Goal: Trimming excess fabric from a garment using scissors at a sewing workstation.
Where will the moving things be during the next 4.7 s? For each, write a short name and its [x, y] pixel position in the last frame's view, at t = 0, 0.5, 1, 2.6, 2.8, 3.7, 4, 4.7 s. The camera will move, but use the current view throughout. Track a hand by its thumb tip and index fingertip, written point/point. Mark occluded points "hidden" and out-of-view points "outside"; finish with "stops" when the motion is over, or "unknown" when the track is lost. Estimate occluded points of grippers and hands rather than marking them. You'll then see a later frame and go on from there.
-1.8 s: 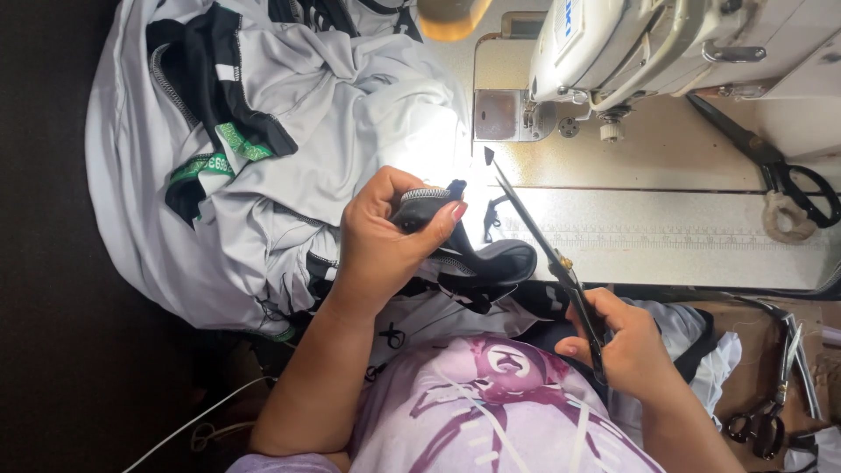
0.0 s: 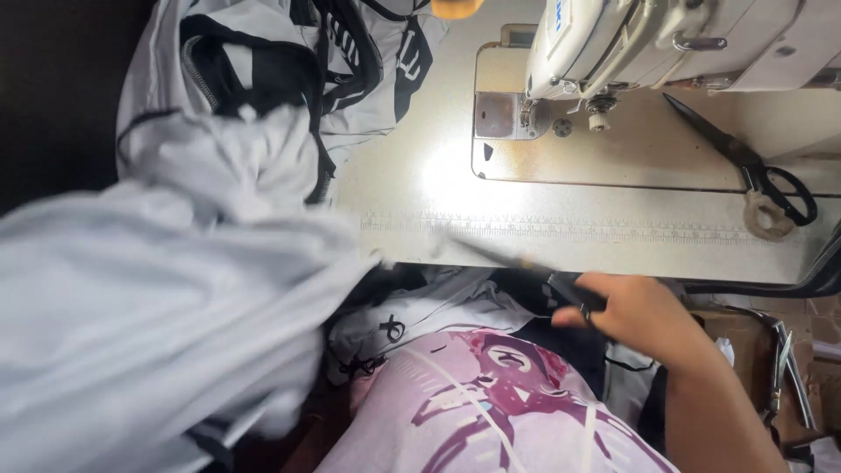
black tailor's scissors with gold pivot: [532, 269] [518, 257] [531, 298] [627, 263] [621, 254] [591, 261] [585, 256] [520, 265]
white jersey with black trim and green label: hidden hidden [173, 123] hidden [318, 129] [316, 146] [303, 135] [302, 135]
right hand: [551, 320]/[577, 318] [537, 304]/[571, 308] [561, 354]/[587, 338] [633, 326]/[647, 331] [629, 317]/[640, 320] [605, 328]/[613, 316] [590, 329]/[601, 314] [533, 336]/[539, 323]

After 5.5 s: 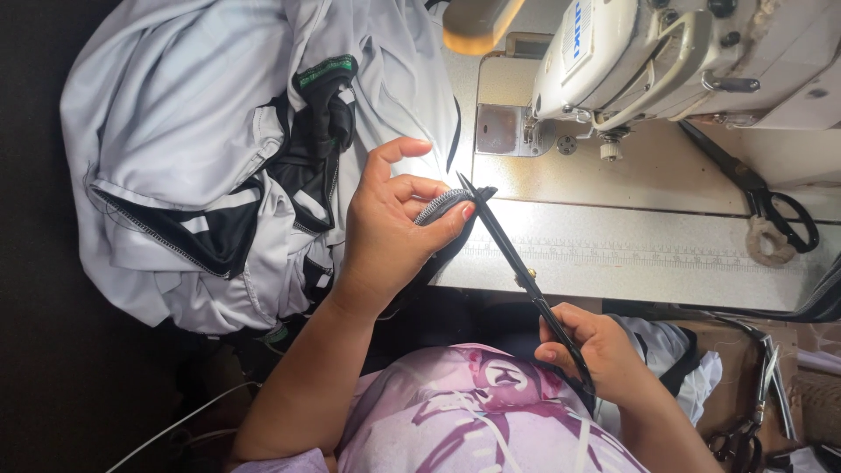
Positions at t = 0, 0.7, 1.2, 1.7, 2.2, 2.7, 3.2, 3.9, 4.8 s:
black tailor's scissors with gold pivot: [527, 279] [592, 268] [598, 266] [599, 260] [542, 311] [567, 317] [586, 271] [552, 254] [565, 263]
white jersey with black trim and green label: [296, 151] [299, 148] [207, 239] [294, 160] [256, 157] [306, 188] [311, 156] [301, 152] [299, 162]
left hand: [470, 210]/[428, 154] [271, 179]/[234, 219] [218, 325]/[250, 255] [134, 5]/[132, 51] [161, 255]/[128, 197] [329, 142]/[352, 128] [393, 162]/[413, 132] [448, 209]/[452, 220] [413, 309]/[413, 277]
right hand: [531, 345]/[552, 350] [586, 332]/[597, 345] [591, 329]/[602, 344] [595, 328]/[607, 330] [577, 369]/[599, 359] [594, 382]/[614, 375] [568, 355]/[596, 319] [542, 337]/[594, 319] [562, 334]/[592, 326]

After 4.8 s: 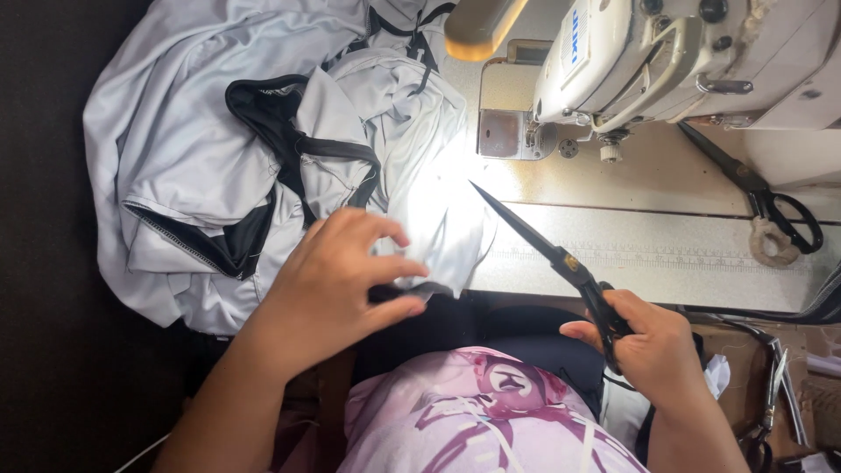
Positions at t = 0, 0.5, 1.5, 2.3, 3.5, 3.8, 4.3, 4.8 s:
black tailor's scissors with gold pivot: [569, 264] [574, 271] [583, 267] [595, 269] [551, 262] [530, 269] [503, 273] [500, 266]
left hand: [419, 308]/[419, 276] [395, 241]/[360, 274] [440, 223]/[456, 229] [400, 168]/[388, 125] [362, 174]/[354, 136] [396, 214]/[325, 123] [404, 218]/[313, 114] [405, 220]/[305, 115]
right hand: [566, 334]/[596, 326] [569, 341]/[605, 339] [556, 342]/[579, 306] [566, 344]/[580, 317] [533, 338]/[556, 301] [517, 348]/[549, 311] [493, 347]/[524, 314] [492, 335]/[537, 324]

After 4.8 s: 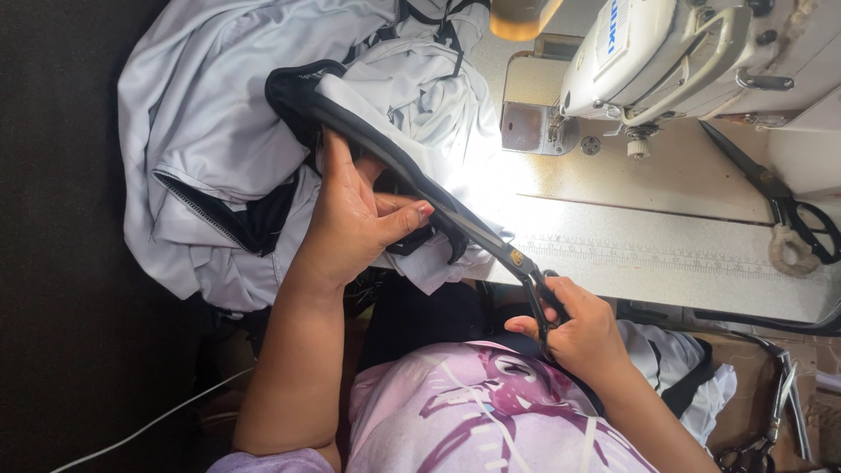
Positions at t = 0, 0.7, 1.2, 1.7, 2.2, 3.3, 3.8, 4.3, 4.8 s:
black tailor's scissors with gold pivot: [518, 259] [525, 258] [527, 255] [529, 261] [530, 256] [530, 260] [532, 260] [543, 292] [539, 299]
left hand: [430, 203]/[338, 93] [451, 220]/[363, 109] [458, 225]/[372, 117] [462, 224]/[396, 129] [471, 230]/[401, 131] [468, 231]/[418, 151] [485, 251]/[444, 166] [385, 160]/[404, 176] [341, 219]/[322, 181]
right hand: [506, 327]/[552, 319] [511, 331]/[554, 317] [517, 322]/[556, 319] [516, 332]/[554, 314] [518, 321]/[561, 319] [519, 329]/[558, 320] [518, 331]/[561, 319] [542, 349]/[595, 344] [535, 355]/[584, 350]

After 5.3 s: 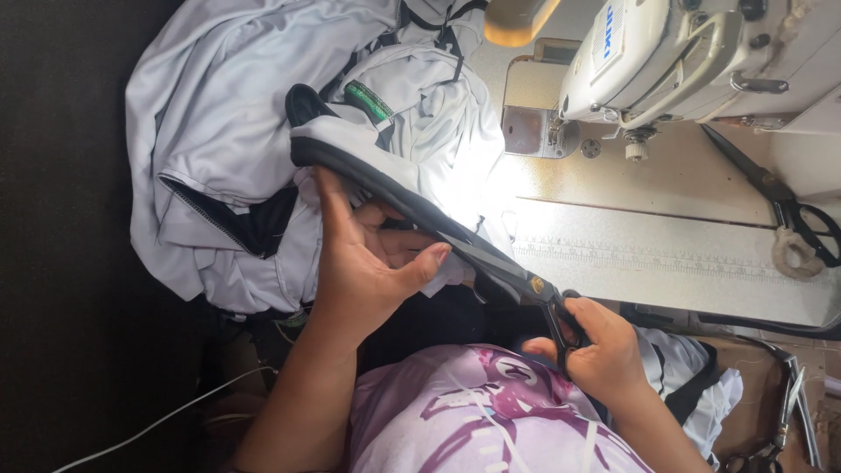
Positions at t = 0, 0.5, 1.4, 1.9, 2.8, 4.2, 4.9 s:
black tailor's scissors with gold pivot: [536, 285] [535, 281] [536, 280] [535, 277] [537, 271] [519, 283] [612, 246]
white jersey with black trim and green label: [335, 155] [336, 155] [338, 156] [336, 157] [336, 159] [339, 174] [353, 182]
left hand: [441, 248]/[330, 151] [448, 250]/[337, 150] [471, 266]/[380, 161] [479, 269]/[384, 163] [494, 281]/[411, 174] [365, 97]/[371, 118] [530, 312]/[513, 244]
right hand: [525, 351]/[573, 336] [523, 340]/[576, 336] [524, 350]/[564, 323] [523, 347]/[563, 320] [522, 328]/[553, 324] [539, 334]/[554, 324] [546, 319]/[571, 301]

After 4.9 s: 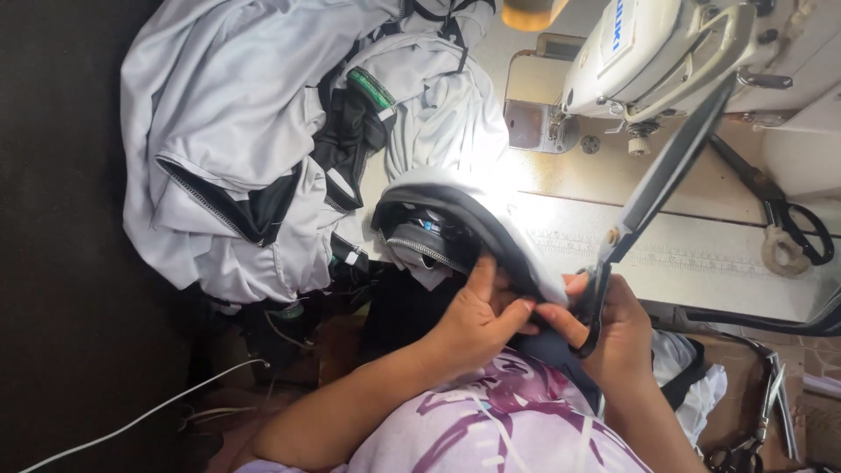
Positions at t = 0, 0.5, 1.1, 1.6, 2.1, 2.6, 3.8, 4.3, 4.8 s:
black tailor's scissors with gold pivot: [612, 240] [601, 241] [593, 267] [569, 276] [568, 276] [536, 270] [540, 267] [543, 266] [535, 264]
white jersey with black trim and green label: [355, 171] [352, 164] [343, 159] [340, 156] [336, 150] stops
left hand: [532, 303]/[516, 236] [422, 172]/[426, 201] [469, 164]/[427, 204] [355, 158]/[336, 136] [397, 145]/[367, 104] [446, 214]/[364, 124] [386, 174]/[387, 176] [421, 193]/[402, 157] [444, 214]/[384, 126]
right hand: [545, 312]/[570, 294] [550, 309]/[568, 303] [559, 335]/[588, 312] [546, 346]/[574, 319] [540, 352]/[574, 317] [523, 341]/[562, 318] [528, 338]/[574, 322] [530, 338]/[571, 309] [524, 334]/[564, 308]

